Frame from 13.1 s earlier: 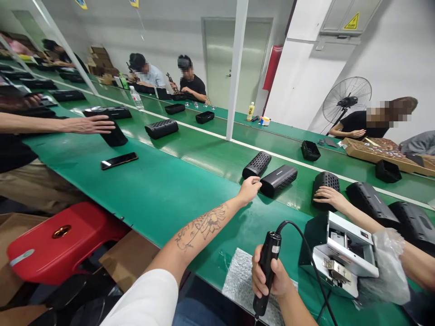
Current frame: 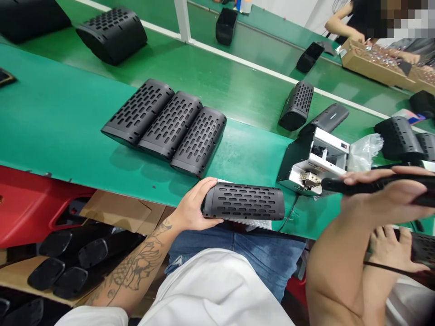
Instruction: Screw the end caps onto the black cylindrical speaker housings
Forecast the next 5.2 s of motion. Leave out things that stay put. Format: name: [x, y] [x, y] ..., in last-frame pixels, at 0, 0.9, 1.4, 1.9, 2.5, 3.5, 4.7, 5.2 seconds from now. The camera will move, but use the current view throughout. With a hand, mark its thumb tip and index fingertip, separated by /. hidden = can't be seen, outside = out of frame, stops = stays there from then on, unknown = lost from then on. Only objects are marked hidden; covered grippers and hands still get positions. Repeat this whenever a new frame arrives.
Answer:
black electric screwdriver: [391, 187] [333, 277] [293, 267] [352, 217] [389, 186] [231, 286] [399, 186] [415, 289]
black perforated speaker housing: [244, 202] [246, 203] [245, 204] [245, 204] [249, 205] [239, 203] [248, 226] [248, 200]
left hand: [219, 216]/[216, 181] [224, 223]/[221, 184] [225, 225]/[221, 186] [225, 225]/[220, 186] [227, 222]/[222, 186] [230, 225]/[226, 186] [248, 249]/[271, 235] [258, 222]/[265, 186]
right hand: [414, 171]/[392, 169] [382, 313]/[325, 260] [288, 301]/[273, 248] unknown

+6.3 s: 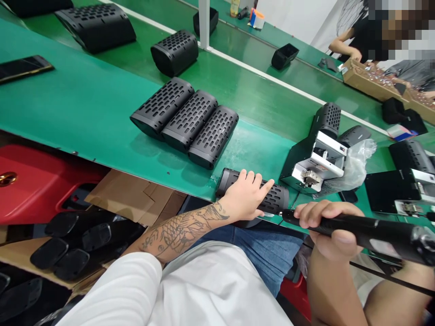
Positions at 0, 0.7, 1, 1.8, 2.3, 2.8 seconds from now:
black electric screwdriver: [360, 232] [384, 188] [356, 233] [322, 226] [385, 177] [384, 187]
left hand: [262, 212]/[270, 181] [244, 209]/[255, 177] [244, 209]/[253, 178] [244, 208]/[253, 178] [249, 208]/[255, 182] [236, 214]/[235, 172]
right hand: [350, 231]/[332, 215] [384, 180]/[372, 180] [360, 250]/[330, 213] [285, 236]/[281, 217] [375, 164]/[376, 167] [383, 176]/[382, 174]

